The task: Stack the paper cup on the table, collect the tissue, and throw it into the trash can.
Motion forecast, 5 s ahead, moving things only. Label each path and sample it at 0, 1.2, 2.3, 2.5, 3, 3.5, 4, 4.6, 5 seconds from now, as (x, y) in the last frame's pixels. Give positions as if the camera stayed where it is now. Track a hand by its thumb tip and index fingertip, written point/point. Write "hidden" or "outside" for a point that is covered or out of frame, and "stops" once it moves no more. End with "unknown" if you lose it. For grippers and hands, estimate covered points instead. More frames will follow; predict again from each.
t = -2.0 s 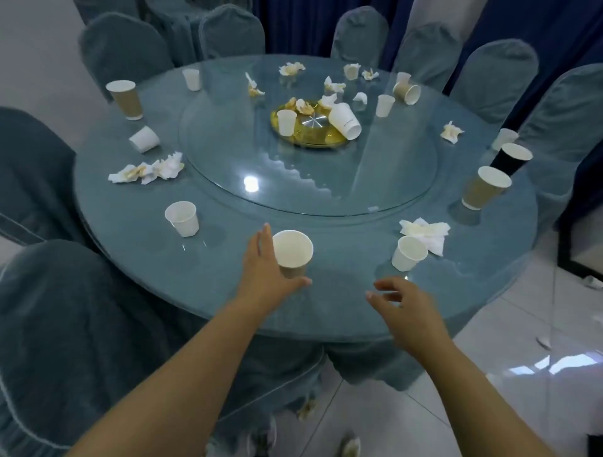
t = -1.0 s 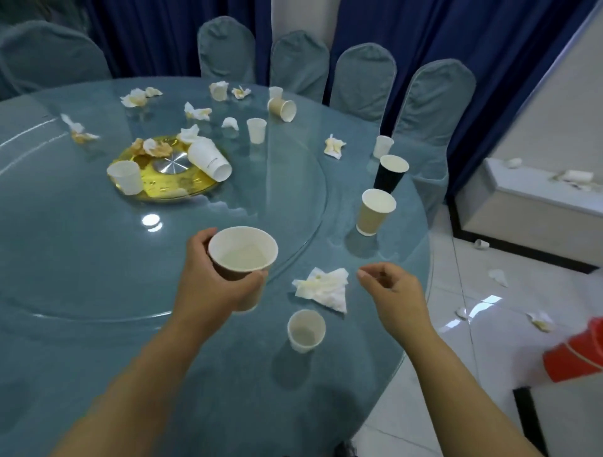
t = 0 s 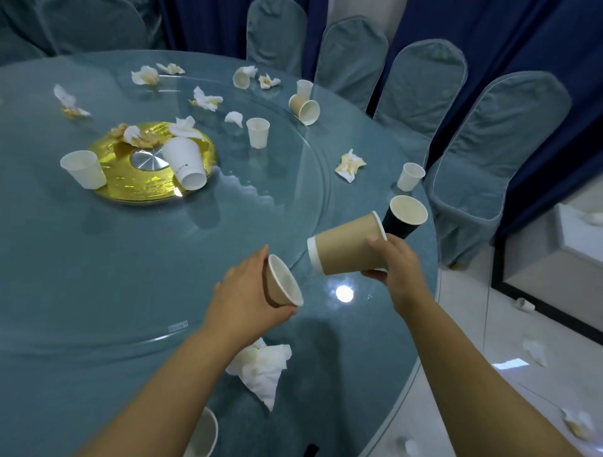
brown paper cup: (278, 283) (381, 242) (376, 239) (359, 234) (336, 181) (326, 182) (293, 231) (171, 395) (141, 398)
brown paper cup: (347, 245) (380, 235) (369, 221) (351, 216) (322, 173) (311, 176) (268, 222) (132, 377) (101, 380)
black paper cup: (404, 217) (401, 217) (372, 206) (352, 202) (320, 160) (308, 162) (259, 203) (106, 354) (68, 359)
yellow-stained crumpled tissue: (350, 166) (350, 166) (350, 166) (350, 166) (350, 166) (342, 174) (329, 219) (237, 342) (211, 316)
flat white tissue: (260, 369) (260, 369) (260, 369) (260, 369) (260, 369) (260, 369) (260, 369) (255, 377) (229, 327)
left hand: (300, 308)/(266, 243) (406, 253)/(380, 212) (393, 229)/(364, 192) (372, 225)/(348, 188) (344, 175)/(313, 148) (335, 174)/(300, 151) (304, 211)/(243, 205) (187, 359)/(63, 379) (149, 363)/(16, 389)
right hand: (364, 239)/(374, 233) (401, 225)/(419, 193) (399, 205)/(397, 198) (392, 208)/(394, 206) (356, 171)/(360, 158) (347, 174)/(341, 175) (320, 224)/(318, 223) (264, 379)/(229, 353) (238, 316)/(209, 317)

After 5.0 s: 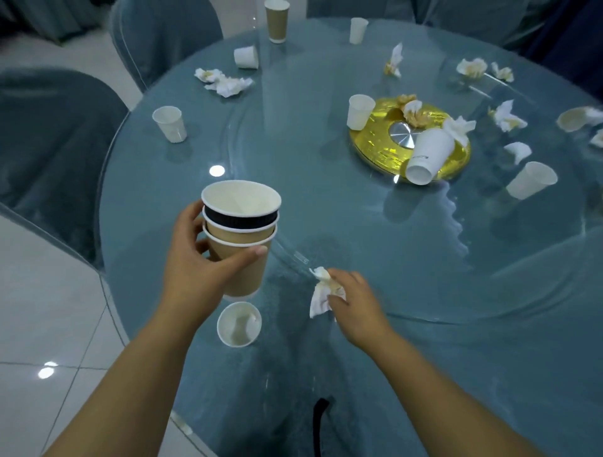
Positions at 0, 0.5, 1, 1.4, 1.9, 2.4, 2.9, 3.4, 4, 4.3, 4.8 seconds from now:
brown paper cup: (241, 267) (159, 210) (53, 143) (63, 74) (109, 33) (134, 39) (134, 40) (109, 30) (102, 92) (129, 245) outside
brown paper cup: (240, 235) (158, 180) (62, 120) (71, 56) (114, 20) (140, 28) (140, 28) (117, 15) (124, 71) (162, 215) outside
black paper cup: (241, 205) (155, 154) (63, 96) (71, 33) (115, 3) (141, 14) (142, 14) outside (133, 45) (184, 184) outside
yellow-stained crumpled tissue: (322, 275) (294, 213) (227, 173) (219, 120) hidden hidden hidden hidden hidden hidden hidden
flat white tissue: (324, 296) (289, 236) (224, 199) (222, 143) hidden hidden hidden (213, 119) (239, 211) (276, 391) outside
clump of stained tissues: (223, 82) (223, 82) (223, 82) (223, 82) (220, 85) (224, 92) (219, 92) (219, 90) (274, 167) (341, 331) outside
left hand: (263, 254)/(214, 194) (185, 194)/(128, 148) (81, 136)/(43, 87) (91, 74)/(56, 25) (128, 34)/outside (151, 41)/(131, 8) (151, 39)/(133, 9) (128, 28)/outside (126, 90)/(141, 42) (164, 267)/(200, 165) outside
right hand: (336, 297)/(321, 273) (279, 215)/(283, 211) (207, 175)/(221, 169) (204, 133)/(215, 114) (215, 80)/(223, 69) (217, 87)/(218, 58) (210, 93)/(199, 79) (193, 80)/(194, 69) (222, 160)/(227, 139) (267, 344)/(283, 324) outside

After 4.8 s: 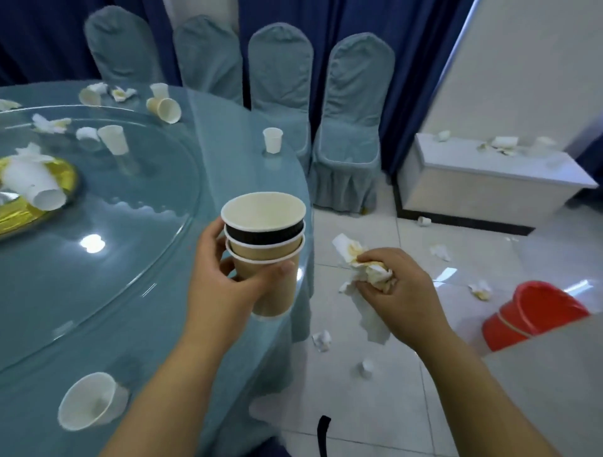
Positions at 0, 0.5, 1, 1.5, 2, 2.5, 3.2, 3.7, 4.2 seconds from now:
brown paper cup: (269, 285) (337, 249) (395, 240) (472, 245) (517, 249) (536, 271) (532, 297) (546, 317) (546, 317)
brown paper cup: (265, 251) (339, 226) (397, 222) (477, 233) (524, 249) (537, 275) (533, 305) (545, 322) (545, 322)
black paper cup: (264, 220) (344, 205) (402, 207) (484, 224) (535, 246) (549, 276) (544, 312) (547, 325) (547, 325)
flat white tissue: (373, 320) (426, 279) (484, 269) (562, 271) (577, 284) (588, 289) outside outside hidden
clump of stained tissues: (363, 263) (426, 227) (490, 231) (578, 252) (599, 284) outside (598, 307) (598, 307) hidden
left hand: (291, 275)/(239, 211) (374, 197)/(347, 161) (452, 182)/(435, 153) (559, 186)/(542, 163) outside outside outside outside outside
right hand: (356, 281)/(357, 262) (423, 225)/(421, 209) (496, 216)/(497, 204) (591, 225)/(598, 216) outside outside outside outside outside

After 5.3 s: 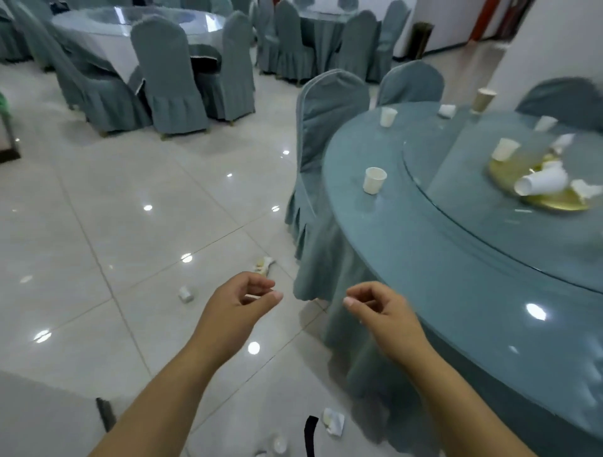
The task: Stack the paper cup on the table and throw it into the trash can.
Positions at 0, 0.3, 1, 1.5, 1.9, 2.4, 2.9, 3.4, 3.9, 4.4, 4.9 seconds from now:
small white paper cup: (374, 180) (374, 180) (374, 180) (374, 180) (380, 155) (385, 96) (396, 106) (420, 101) (504, 101) (519, 138) (512, 144)
small white paper cup: (388, 117) (388, 117) (388, 117) (388, 117) (388, 117) (388, 117) (394, 120) (416, 116) (500, 117) (511, 153) (502, 159)
small white paper cup: (505, 149) (505, 149) (505, 149) (505, 149) (505, 149) (505, 149) (505, 149) (505, 149) (505, 149) (504, 154) (495, 160)
large white printed paper cup: (542, 182) (542, 182) (542, 182) (542, 182) (542, 182) (542, 182) (542, 182) (542, 182) (542, 182) (542, 181) (531, 191)
left hand: (277, 290)/(274, 283) (336, 236)/(333, 233) (387, 178)/(376, 164) (382, 185)/(389, 165) (385, 159)/(386, 147) (389, 100)/(390, 88) (397, 109)/(400, 100) (421, 106)/(425, 95) (503, 110)/(510, 94) (514, 147)/(526, 134) (504, 154)/(523, 140)
right hand: (345, 298)/(346, 296) (396, 260)/(399, 258) (438, 189)/(440, 186) (417, 169)/(419, 165) (415, 162)/(417, 159) (401, 126)/(403, 123) (410, 117)/(411, 112) (434, 121)/(436, 122) (495, 139)/(495, 138) (545, 163)/(572, 162) (525, 173)/(560, 174)

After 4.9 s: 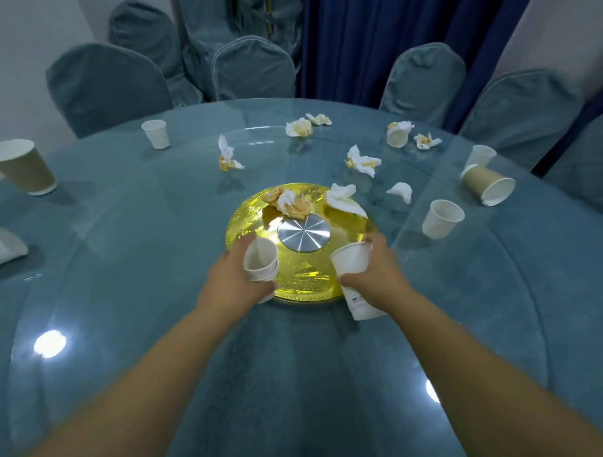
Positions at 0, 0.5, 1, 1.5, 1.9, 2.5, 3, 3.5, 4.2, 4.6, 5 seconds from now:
small white paper cup: (260, 256) (332, 353) (439, 352) (495, 224) (457, 188) (488, 241) outside outside outside outside outside
small white paper cup: (264, 274) (336, 366) (432, 365) (486, 242) (453, 204) (482, 258) outside outside hidden hidden hidden
small white paper cup: (266, 292) (351, 407) (457, 398) (501, 258) (459, 214) hidden hidden hidden hidden hidden hidden
small white paper cup: (442, 219) (442, 219) (442, 219) (442, 219) (442, 219) (486, 280) outside outside hidden hidden hidden
large white printed paper cup: (358, 279) (460, 382) outside (593, 297) (546, 258) (590, 291) outside outside outside outside outside
left hand: (278, 283)/(257, 231) (370, 395)/(346, 348) (494, 395)/(435, 317) (538, 245)/(488, 204) (482, 204)/(449, 169) (529, 263)/(484, 217) outside outside outside outside outside
right hand: (338, 277)/(362, 236) (445, 386)/(501, 343) outside outside (546, 251)/(579, 222) (601, 281)/outside outside outside outside outside outside

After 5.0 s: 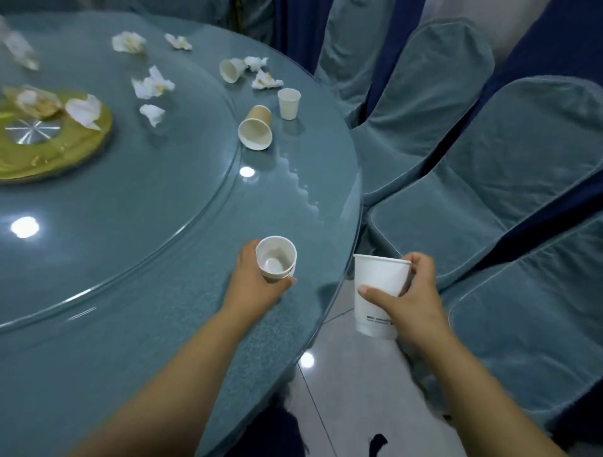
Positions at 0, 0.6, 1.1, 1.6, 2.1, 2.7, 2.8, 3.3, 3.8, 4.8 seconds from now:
small white paper cup: (276, 255) (273, 261) (273, 261) (273, 261) (273, 261) (273, 261) (273, 261) (269, 261) (250, 355) hidden
small white paper cup: (278, 277) hidden hidden hidden hidden hidden hidden (270, 280) (269, 387) outside
large white printed paper cup: (380, 295) (344, 174) (343, 116) (326, 103) (262, 75) (205, 164) (196, 189) (175, 281) outside hidden
brown paper cup: (255, 128) (255, 128) (258, 123) (258, 113) (257, 133) (210, 202) (205, 227) (209, 310) outside outside
left hand: (296, 280)/(272, 248) (272, 159)/(261, 155) (282, 129)/(236, 123) (277, 107)/(235, 81) (278, 121)/(231, 93) (240, 180)/(184, 147) (233, 203)/(177, 179) (220, 275)/(152, 283) outside unknown
right hand: (359, 290)/(396, 259) (328, 175)/(351, 147) (330, 119)/(343, 96) (314, 106)/(324, 82) (261, 85)/(277, 63) (248, 163)/(236, 144) (255, 204)/(242, 175) (282, 279)/(242, 251) (279, 389)/(216, 368) unknown

